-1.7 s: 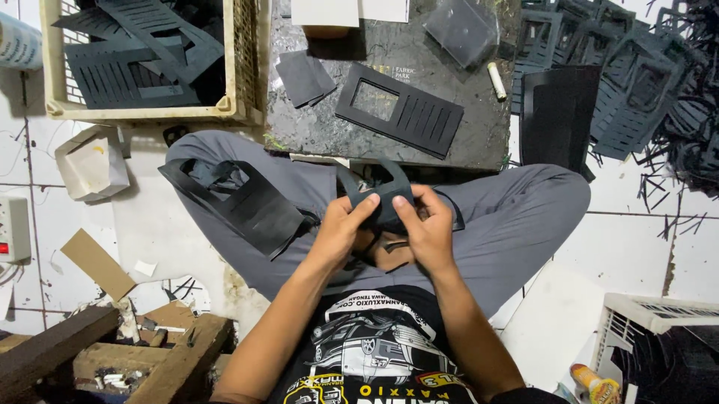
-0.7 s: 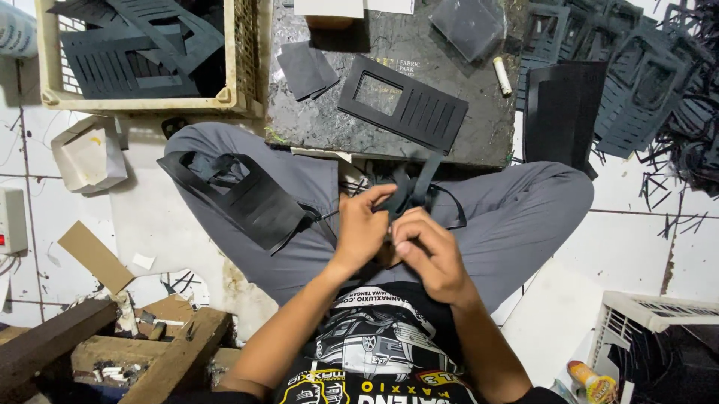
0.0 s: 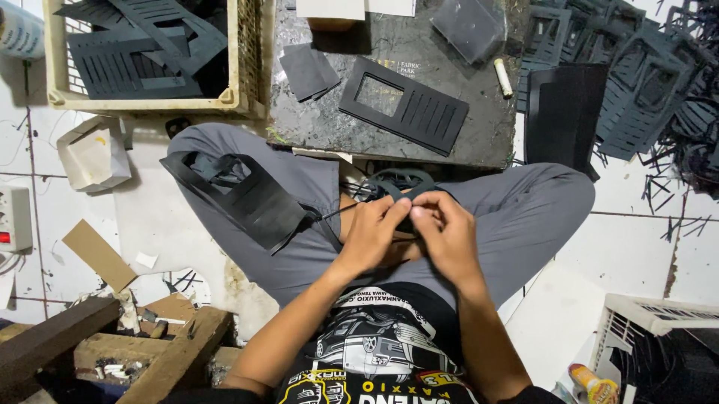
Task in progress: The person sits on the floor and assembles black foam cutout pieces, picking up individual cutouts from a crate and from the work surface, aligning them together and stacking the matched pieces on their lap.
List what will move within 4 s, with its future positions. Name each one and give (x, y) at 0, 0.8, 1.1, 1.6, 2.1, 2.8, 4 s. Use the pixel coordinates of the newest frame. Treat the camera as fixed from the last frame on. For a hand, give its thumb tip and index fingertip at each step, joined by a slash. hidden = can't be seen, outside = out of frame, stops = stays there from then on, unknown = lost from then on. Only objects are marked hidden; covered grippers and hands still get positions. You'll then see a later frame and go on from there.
dark slotted foam cutout with window: (403, 204) (399, 197) (384, 187) (383, 189) (385, 187) (384, 183) (386, 176)
left hand: (406, 203)/(403, 224) (383, 172)/(400, 179) (365, 163)/(378, 161) (396, 195)/(383, 175) (393, 192)/(387, 167) (388, 188)/(374, 161) (387, 178)/(389, 186)
right hand: (417, 214)/(417, 205) (381, 220)/(384, 235) (400, 213)/(407, 228) (401, 190)/(403, 179) (371, 232)/(370, 230) (408, 198)/(419, 183) (388, 213)/(388, 216)

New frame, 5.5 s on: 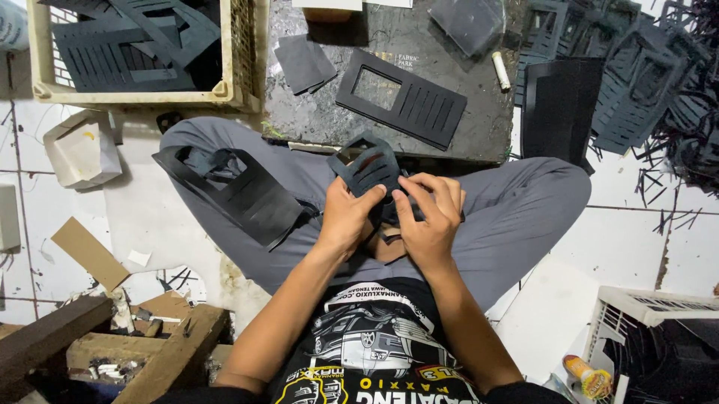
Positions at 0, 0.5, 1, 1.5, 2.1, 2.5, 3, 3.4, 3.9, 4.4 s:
dark slotted foam cutout with window: (374, 174) (374, 174) (369, 169) (367, 163) (372, 171) (372, 171) (368, 168) (361, 152) (367, 165) (357, 157)
left hand: (386, 186)/(376, 171) (382, 182)/(371, 165) (379, 173)/(373, 165) (362, 170)/(361, 181) (384, 186)/(374, 172) (391, 189)/(385, 177) (388, 179)/(380, 174) (369, 156)/(362, 152) (391, 184)/(379, 169) (378, 172)/(368, 162)
right hand: (393, 188)/(397, 179) (395, 188)/(390, 184) (396, 200)/(394, 199) (380, 228)/(379, 230) (403, 197)/(416, 169) (403, 192)/(417, 171) (394, 193)/(392, 190) (370, 245)/(367, 249) (397, 187)/(408, 167) (364, 217)/(361, 218)

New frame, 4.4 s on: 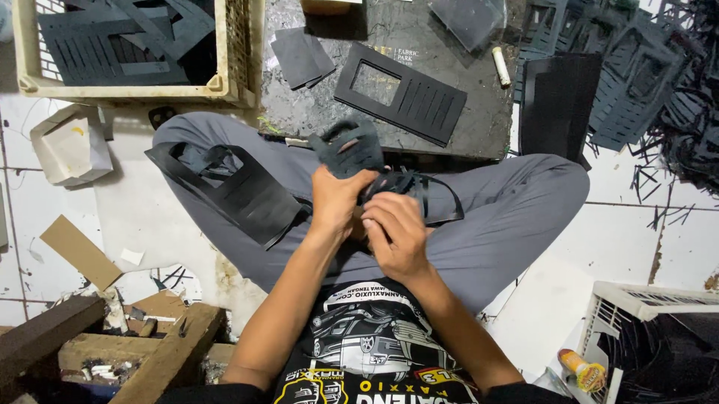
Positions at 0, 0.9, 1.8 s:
dark slotted foam cutout with window: (355, 154) (346, 145) (388, 183)
left hand: (376, 169)/(366, 159) (355, 154)/(353, 151) (394, 200)/(396, 182)
right hand: (363, 215)/(360, 216) (377, 226)/(374, 236) (410, 202)/(405, 193)

